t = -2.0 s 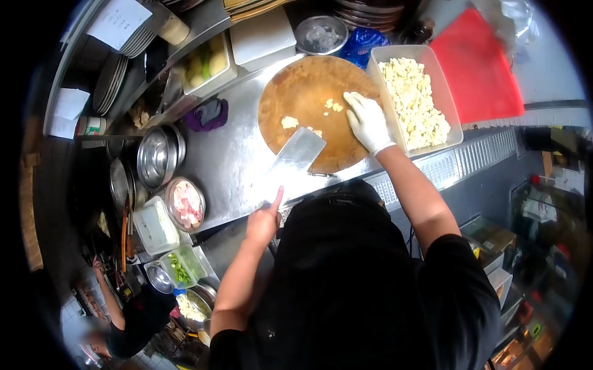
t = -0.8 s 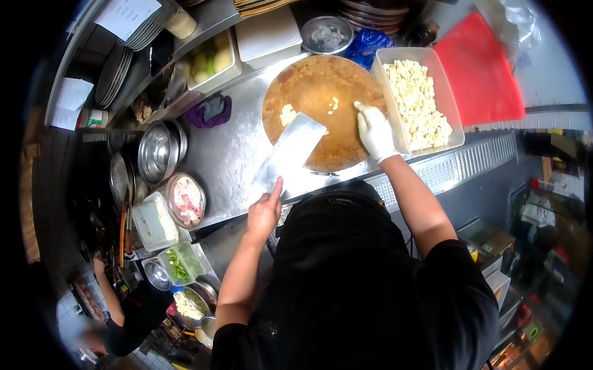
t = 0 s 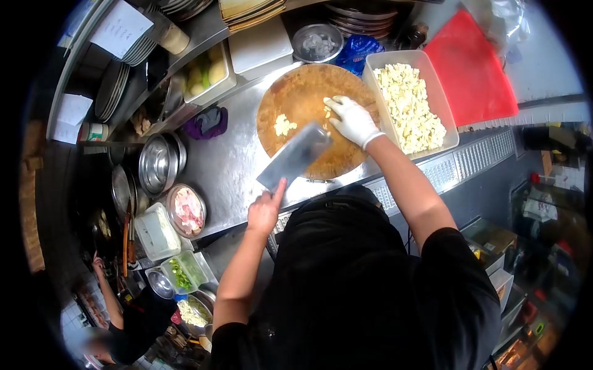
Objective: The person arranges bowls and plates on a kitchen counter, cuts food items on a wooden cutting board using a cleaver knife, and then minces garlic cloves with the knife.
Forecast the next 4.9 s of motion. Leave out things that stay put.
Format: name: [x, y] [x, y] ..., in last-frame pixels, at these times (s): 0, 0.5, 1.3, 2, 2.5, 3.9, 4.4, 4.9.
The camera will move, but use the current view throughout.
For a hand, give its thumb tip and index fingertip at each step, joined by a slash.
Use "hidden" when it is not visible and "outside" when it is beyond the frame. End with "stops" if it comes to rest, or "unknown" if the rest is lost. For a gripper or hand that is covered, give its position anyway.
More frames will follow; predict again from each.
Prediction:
steel cleaver: [294, 157] [265, 152] [290, 159] [297, 151] [299, 162] [312, 143] [302, 143] [304, 142]
small pile of garlic: [284, 125] [292, 120] [285, 122] [314, 134] [321, 124] [315, 132] stops
left hand: [270, 203]/[282, 180] [267, 202]/[263, 179] [267, 213]/[272, 188] [287, 199]/[286, 178] [283, 206]/[288, 184] [296, 185]/[293, 187] stops
right hand: [334, 119]/[329, 102] [334, 124]/[325, 116] [348, 141]/[344, 132] [325, 134]/[321, 121] [326, 130]/[320, 128] [345, 125]/[350, 105] unknown

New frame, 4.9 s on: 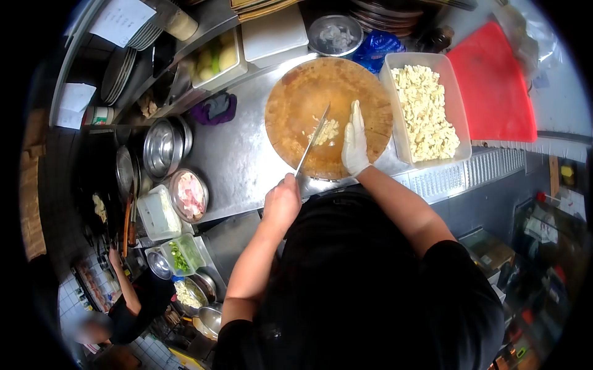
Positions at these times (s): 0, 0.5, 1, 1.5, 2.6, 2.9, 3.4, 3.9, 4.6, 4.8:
steel cleaver: [311, 142] [319, 144] [322, 145] [314, 145] [321, 148] [324, 147] [314, 144] [301, 139] [332, 140] [338, 138]
left hand: [296, 184]/[291, 186] [301, 187]/[296, 188] [303, 189]/[299, 190] [297, 188]/[293, 190] [301, 190]/[298, 191] [304, 191]/[301, 192] [297, 189]/[294, 189] [288, 190]/[284, 190] [352, 180]/[351, 185] [364, 173]/[363, 178]

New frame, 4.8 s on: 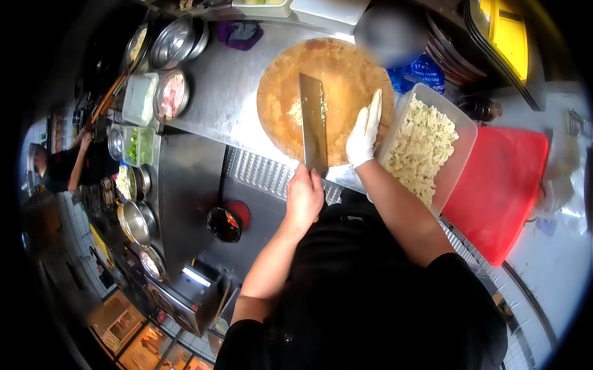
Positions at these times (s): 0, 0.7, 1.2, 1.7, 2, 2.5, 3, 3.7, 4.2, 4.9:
steel cleaver: [313, 125] [312, 126] [309, 126] [303, 129] [300, 128] [293, 131] [287, 129] [290, 130] [303, 120] [291, 129]
left hand: [314, 171]/[311, 175] [315, 173]/[312, 177] [310, 177]/[307, 179] [303, 180]/[301, 181] [300, 183]/[298, 180] [294, 186]/[292, 181] [289, 184]/[286, 183] [289, 184]/[287, 180] [297, 173]/[294, 171] [286, 179]/[284, 176]

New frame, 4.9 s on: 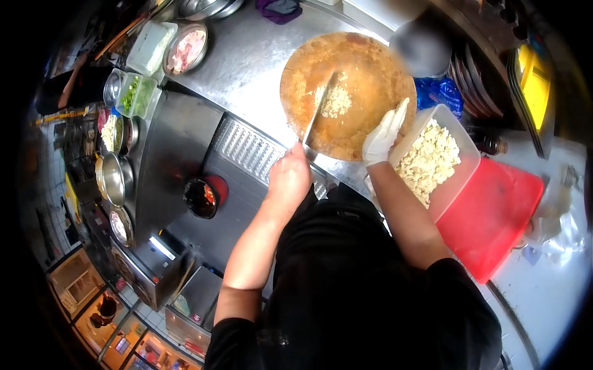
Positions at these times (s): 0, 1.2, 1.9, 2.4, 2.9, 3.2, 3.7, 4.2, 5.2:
steel cleaver: [318, 111] [317, 127] [303, 86] [322, 79] [301, 111] [279, 86] [277, 114] [307, 122] [317, 123]
small pile of garlic: [335, 101] [335, 101] [335, 101] [335, 101] [335, 101] [335, 101] [335, 101] [329, 104] [343, 114]
left hand: [300, 161]/[298, 158] [288, 176]/[295, 147] [264, 128]/[265, 113] [271, 84]/[282, 76] [247, 113]/[260, 103] [237, 114]/[238, 109] [258, 150]/[254, 156] [284, 157]/[281, 163] [292, 156]/[291, 160]
right hand: [388, 112]/[405, 101] [317, 131]/[306, 106] [373, 122]/[385, 98] [363, 164]/[385, 154] [362, 143]/[382, 134] [346, 109]/[365, 93] [342, 112]/[367, 96] [334, 102]/[361, 87] [366, 125]/[385, 114]

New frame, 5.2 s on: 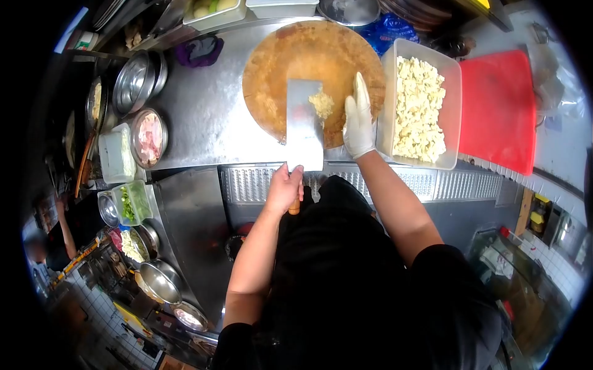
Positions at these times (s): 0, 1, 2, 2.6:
right hand: [347, 101]/[357, 80] [341, 118]/[340, 117] [286, 150]/[272, 132] [340, 106]/[354, 82]

